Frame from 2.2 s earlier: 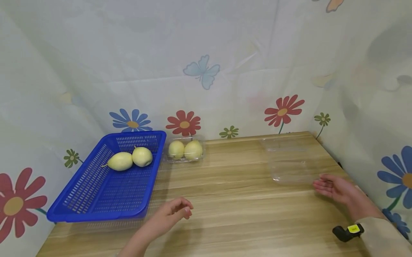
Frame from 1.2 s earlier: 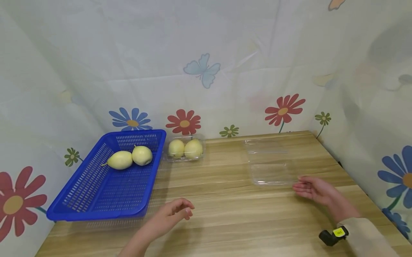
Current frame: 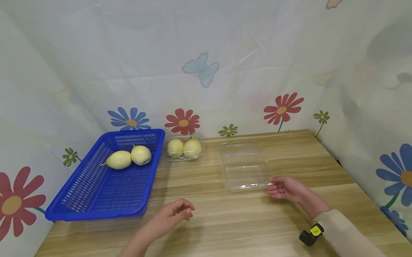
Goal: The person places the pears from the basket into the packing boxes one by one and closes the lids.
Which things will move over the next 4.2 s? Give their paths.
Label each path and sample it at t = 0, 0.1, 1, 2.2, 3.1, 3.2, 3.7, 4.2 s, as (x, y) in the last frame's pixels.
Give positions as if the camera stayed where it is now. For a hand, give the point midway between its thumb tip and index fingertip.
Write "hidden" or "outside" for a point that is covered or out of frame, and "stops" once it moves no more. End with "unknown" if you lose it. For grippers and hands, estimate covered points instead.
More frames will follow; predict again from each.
clear plastic clamshell box: (243, 166) (241, 166) (232, 167) stops
left hand: (190, 208) (190, 209) (188, 208) (146, 149) (132, 136) (132, 137) (133, 146) (135, 148)
right hand: (264, 181) (262, 181) (251, 182) (249, 182) stops

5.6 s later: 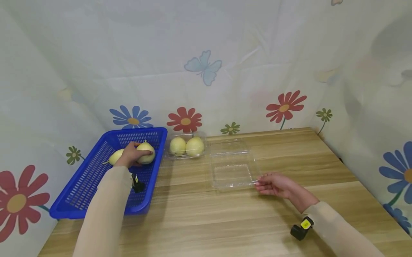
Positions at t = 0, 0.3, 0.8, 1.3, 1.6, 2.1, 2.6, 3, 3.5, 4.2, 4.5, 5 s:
round yellow pear: (145, 153) (140, 147) (135, 135) (137, 126) (138, 121) (145, 115) (163, 112) (177, 112) (194, 117) (218, 135) (224, 142) (233, 154)
left hand: (144, 148) (138, 142) (132, 130) (133, 121) (134, 116) (141, 110) (158, 107) (172, 107) (189, 112) (212, 130) (218, 137) (228, 149)

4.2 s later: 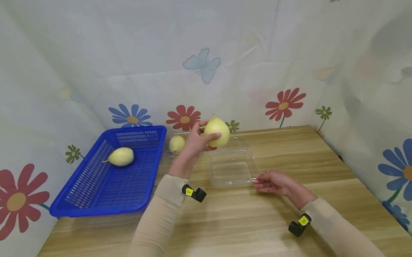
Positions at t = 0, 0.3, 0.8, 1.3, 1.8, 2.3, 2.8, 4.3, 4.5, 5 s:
round yellow pear: (217, 133) (223, 140) (233, 152) (238, 161) (241, 167) (242, 169) (242, 169) (238, 171) stops
left hand: (211, 128) (218, 135) (228, 147) (233, 155) (238, 161) (239, 163) (240, 163) (228, 155) (226, 154) (222, 133)

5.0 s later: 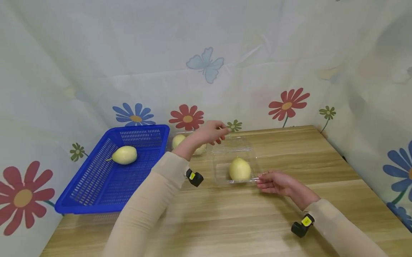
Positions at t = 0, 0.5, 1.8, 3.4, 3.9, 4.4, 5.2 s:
long-stemmed yellow pear: (125, 155) (125, 155) (125, 155) (126, 156) (126, 156) (126, 155) (126, 145)
left hand: (225, 133) (195, 105) (134, 139) (120, 152) (125, 156) (119, 153) (119, 142)

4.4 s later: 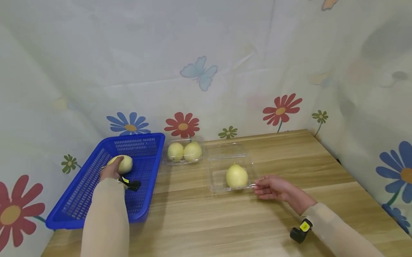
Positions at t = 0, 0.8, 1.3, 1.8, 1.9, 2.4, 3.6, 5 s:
long-stemmed yellow pear: (121, 164) (121, 154) (116, 139) (113, 126) (114, 124) (123, 116) (166, 113) (200, 143)
left hand: (114, 162) (113, 151) (111, 134) (109, 122) (110, 120) (118, 112) (160, 110) (194, 139)

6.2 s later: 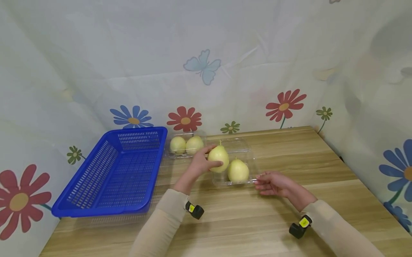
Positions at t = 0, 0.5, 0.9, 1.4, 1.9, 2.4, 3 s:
long-stemmed yellow pear: (218, 159) (223, 162) (224, 163) (225, 164) (225, 166) stops
left hand: (216, 153) (220, 156) (223, 158) (223, 159) (224, 160) stops

